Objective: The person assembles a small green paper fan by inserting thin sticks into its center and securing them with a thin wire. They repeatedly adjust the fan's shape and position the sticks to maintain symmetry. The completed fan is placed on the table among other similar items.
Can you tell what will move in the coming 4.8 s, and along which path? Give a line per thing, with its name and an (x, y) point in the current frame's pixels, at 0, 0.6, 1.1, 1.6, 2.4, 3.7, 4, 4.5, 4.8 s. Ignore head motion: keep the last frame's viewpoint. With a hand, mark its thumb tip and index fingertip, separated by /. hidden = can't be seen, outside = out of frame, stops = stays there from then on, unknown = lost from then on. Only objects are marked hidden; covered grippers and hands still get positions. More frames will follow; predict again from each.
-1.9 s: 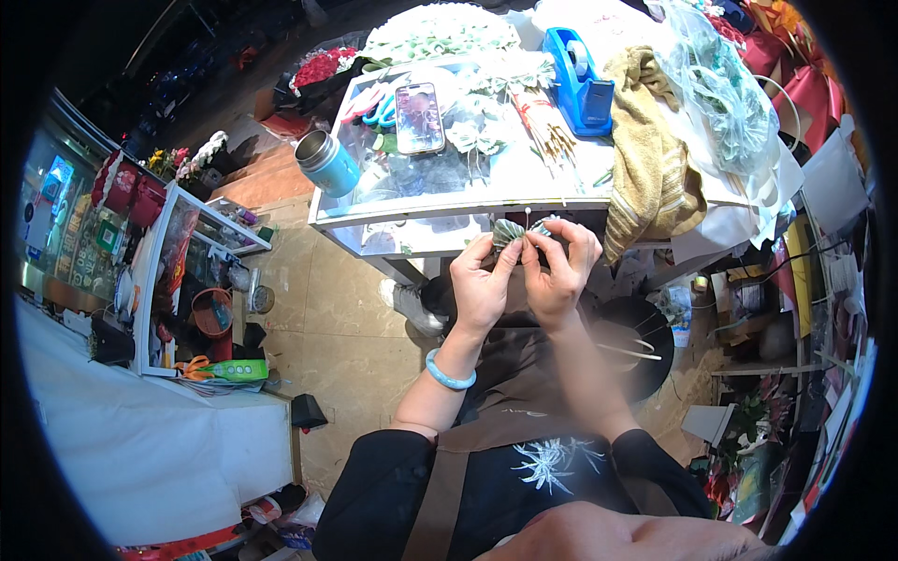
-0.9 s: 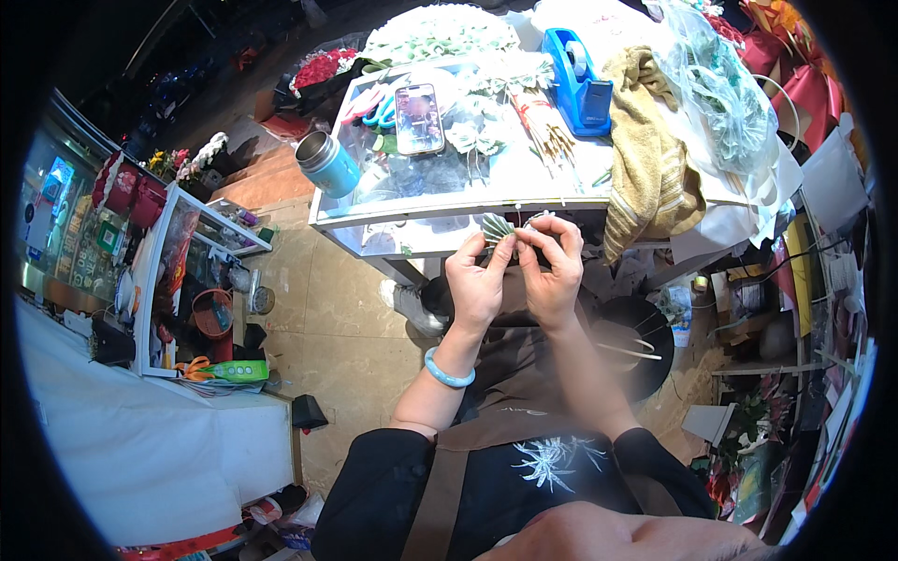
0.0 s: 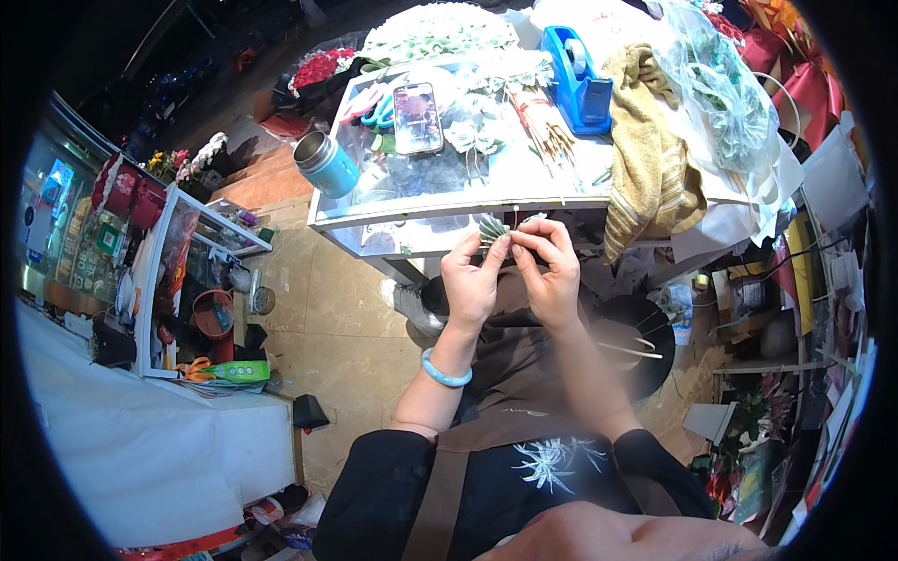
green pleated paper butterfly fan: (501, 231) (510, 245) (519, 252) (516, 255) (510, 252) (475, 226) (488, 210) (471, 217) (480, 206)
left hand: (506, 239)/(505, 237) (519, 252)/(515, 251) (517, 252)/(520, 244) (520, 256)/(522, 249) (511, 248)/(516, 246) (467, 222)/(476, 216) (498, 242)/(504, 234) stops
right hand: (516, 249)/(517, 236) (529, 239)/(536, 216) (555, 215)/(544, 210) (535, 243)/(530, 238) (532, 254)/(526, 246) (491, 280)/(484, 276) (508, 260)/(499, 257) (497, 263)/(489, 265) (501, 261)/(492, 263)

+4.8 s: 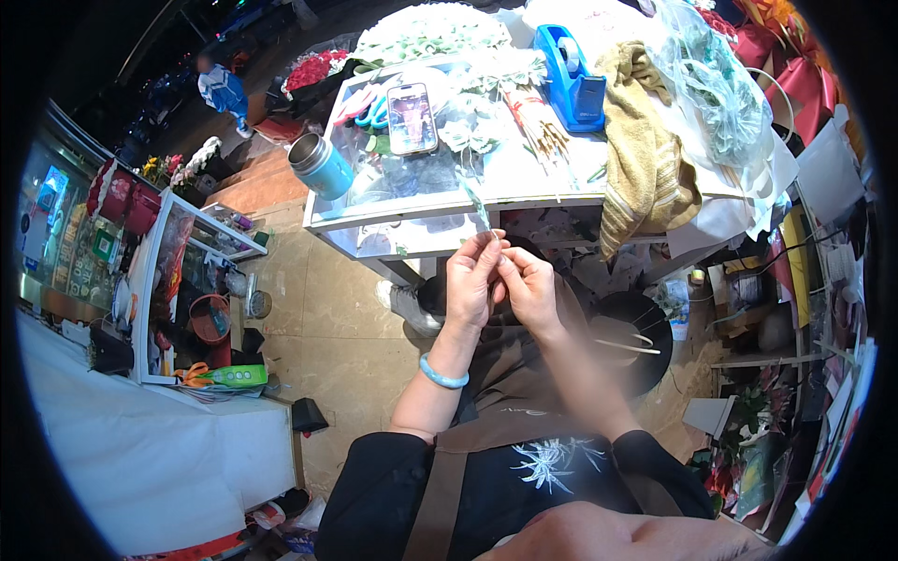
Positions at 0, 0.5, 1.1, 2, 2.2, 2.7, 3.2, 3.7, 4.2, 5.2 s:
green pleated paper butterfly fan: (476, 205) (469, 210) (467, 190) (550, 211) (569, 223) (570, 222) (570, 227) (552, 217) (537, 208) (535, 207)
thin wooden stick: hidden hidden (559, 200) (549, 287) (487, 307) (510, 291) (523, 286) (508, 291) (501, 280) (495, 282)
left hand: (491, 243)/(497, 237) (482, 241)/(490, 241) (477, 239)/(482, 231) (524, 260)/(524, 248) (534, 265)/(535, 252) (537, 263)/(536, 250) (531, 260)/(539, 258) (521, 256)/(532, 258) (512, 250)/(518, 244) (514, 251)/(520, 247)
right hand: (497, 260)/(489, 262) (498, 266)/(493, 264) (562, 213)/(564, 201) (587, 262)/(584, 259) (547, 258)/(548, 253) (542, 255)/(543, 244) (544, 252)/(542, 246) (539, 247)/(533, 243) (527, 234)/(523, 230) (532, 223)/(533, 216)

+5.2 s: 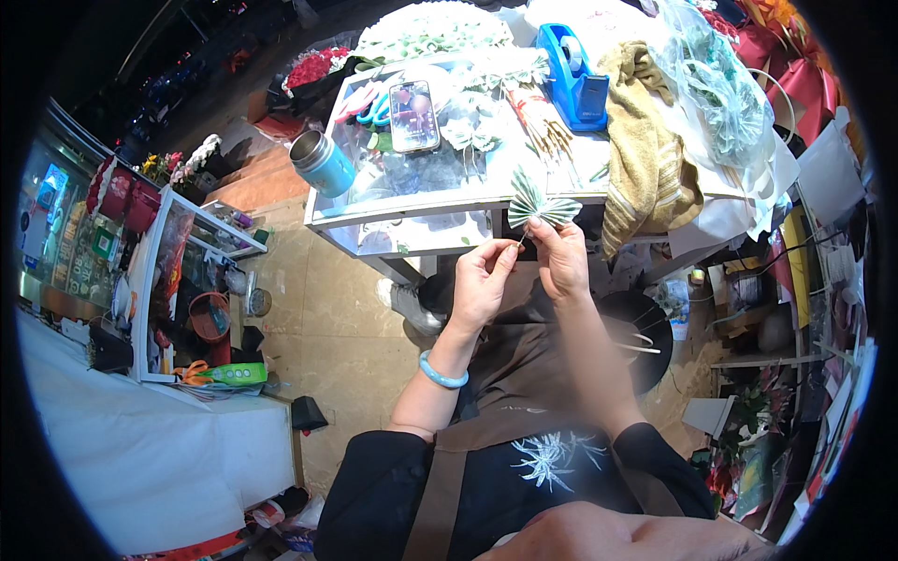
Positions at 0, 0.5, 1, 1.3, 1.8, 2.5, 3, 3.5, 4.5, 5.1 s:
green pleated paper butterfly fan: (537, 206) (451, 180) (382, 191) (374, 191) (396, 192) (468, 186) (487, 190) (496, 190) (503, 193) (518, 199)
thin wooden stick: (497, 280) (447, 289) (420, 307) (417, 307) (430, 307) (463, 297) (470, 282) (476, 275) (485, 270) (491, 259)
piece of clear tape: hidden hidden hidden (584, 64) (598, 111) (465, 254) (474, 235) (485, 233) (495, 242) (506, 242)
left hand: (516, 250)/(522, 246) (448, 231)/(457, 228) (389, 241)/(399, 233) (377, 243)/(385, 234) (391, 241)/(397, 234) (446, 233)/(454, 230) (461, 234)/(468, 232) (480, 241)/(482, 234) (486, 240)/(491, 241) (495, 247)/(505, 249)
right hand: (535, 221)/(536, 215) (563, 173)/(559, 156) (589, 68)/(594, 77) (589, 64)/(584, 62) (602, 108)/(600, 112) (479, 267)/(474, 262) (476, 237)/(484, 242) (485, 235)/(500, 240) (507, 242)/(497, 223) (515, 250)/(506, 245)

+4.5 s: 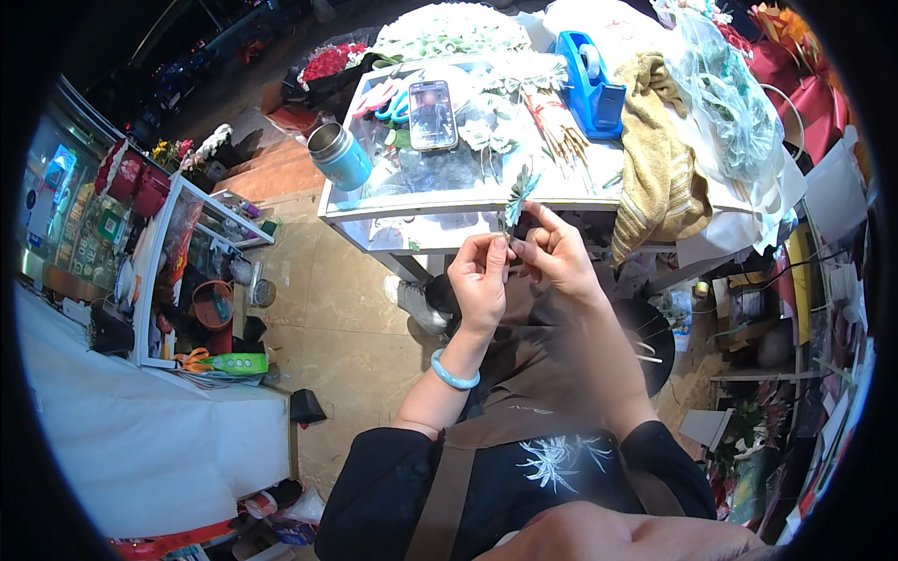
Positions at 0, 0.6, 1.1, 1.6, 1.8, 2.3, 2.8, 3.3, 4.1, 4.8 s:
green pleated paper butterfly fan: (519, 195) (534, 202) (555, 205) (553, 207) (554, 205) (557, 204) (563, 208) (552, 214) (555, 191) (581, 197)
thin wooden stick: (498, 269) (505, 259) (515, 257) (514, 257) (515, 257) (518, 259) (522, 260) (526, 268) (529, 260) (533, 254)
piece of clear tape: (509, 243) (520, 244) (529, 240) (525, 241) (528, 240) hidden hidden hidden hidden hidden
left hand: (501, 241)/(505, 241) (510, 247)/(519, 250) (515, 240)/(526, 247) (514, 240)/(520, 234) (516, 238)/(521, 230) (520, 242)/(529, 242) (527, 247)/(532, 248) (528, 255)/(532, 255) (529, 250)/(536, 252) (537, 253)/(543, 250)
right hand: (521, 243)/(511, 225) (528, 251)/(520, 246) (535, 248)/(529, 244) (530, 248)/(530, 249) (534, 246)/(531, 243) (539, 243)/(538, 237) (541, 251)/(540, 243) (542, 256)/(539, 250) (540, 250)/(533, 241) (545, 242)/(538, 239)

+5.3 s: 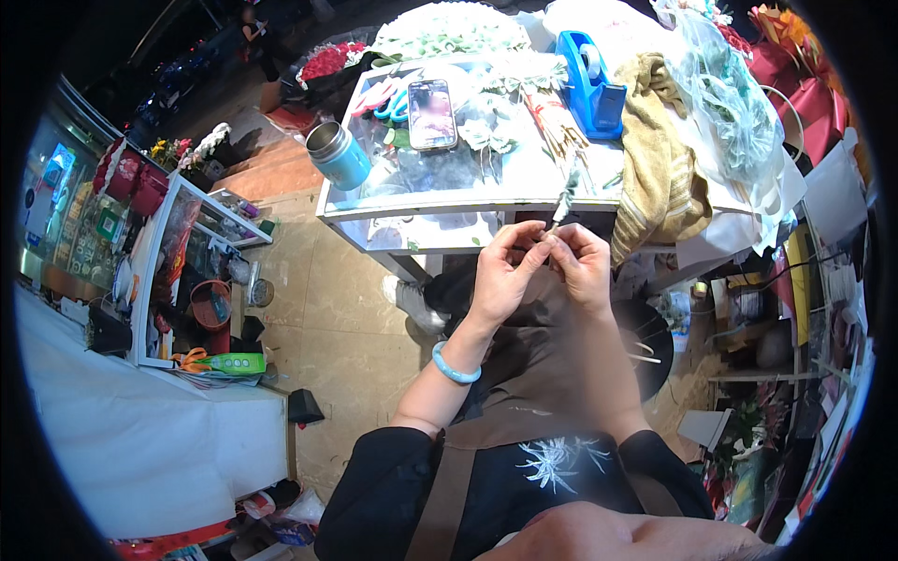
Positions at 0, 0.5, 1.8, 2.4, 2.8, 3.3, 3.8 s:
green pleated paper butterfly fan: (567, 194) (540, 211) (575, 190) (579, 191) (584, 199) (548, 194) (552, 191)
thin wooden stick: (533, 252) (522, 274) (536, 259) (536, 262) (521, 263) (498, 279) (498, 278)
left hand: (547, 246)/(544, 235) (539, 242)/(534, 239) (542, 254)/(543, 234) (536, 260)/(540, 256) (545, 246)/(541, 235) (528, 240)/(522, 239) (524, 238)/(529, 238)
right hand: (550, 238)/(547, 243) (533, 255)/(525, 253) (551, 244)/(545, 242) (548, 257)/(542, 248) (541, 248)/(539, 243) (527, 253)/(524, 246) (525, 254)/(523, 251)

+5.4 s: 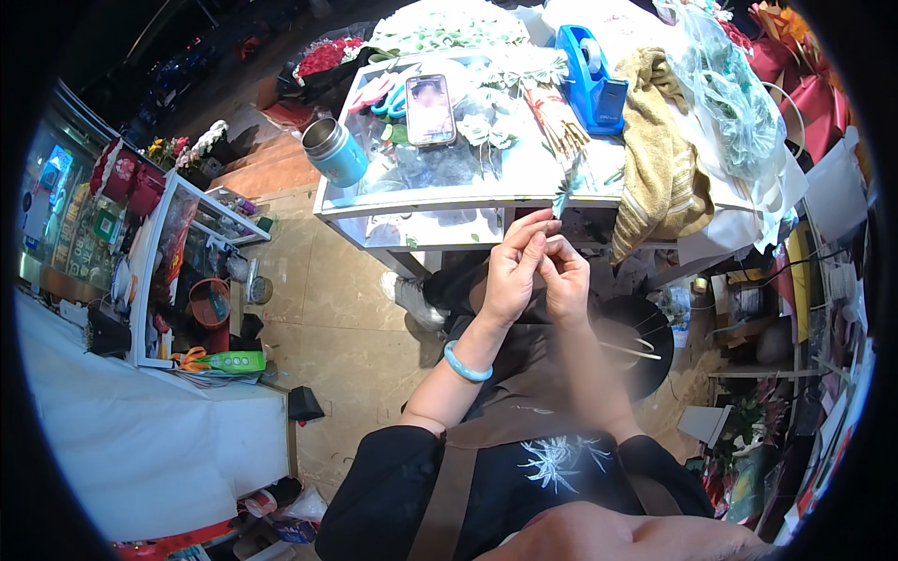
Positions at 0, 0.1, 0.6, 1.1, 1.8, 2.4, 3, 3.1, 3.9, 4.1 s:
green pleated paper butterfly fan: (564, 191) (565, 211) (552, 188) (558, 201) (576, 207) (567, 190) (567, 195) (563, 193) (451, 182) (454, 182)
thin wooden stick: (515, 275) (512, 276) (510, 270) (518, 269) (520, 270) (516, 270) (511, 289) (511, 289) (472, 299) (476, 301)
left hand: (541, 235)/(551, 224) (542, 238)/(554, 231) (526, 228)/(535, 219) (540, 239)/(542, 227) (542, 236)/(547, 230) (532, 226)/(541, 224) (529, 233)/(538, 227) (527, 233)/(533, 226) (456, 224)/(466, 226) (461, 223)/(468, 217)
right hand: (537, 255)/(538, 253) (535, 257)/(536, 253) (534, 252)/(535, 248) (550, 235)/(550, 231) (557, 232)/(554, 225) (549, 219)/(547, 210) (547, 229)/(549, 206) (546, 227)/(544, 205) (618, 74)/(616, 81) (614, 75)/(613, 75)

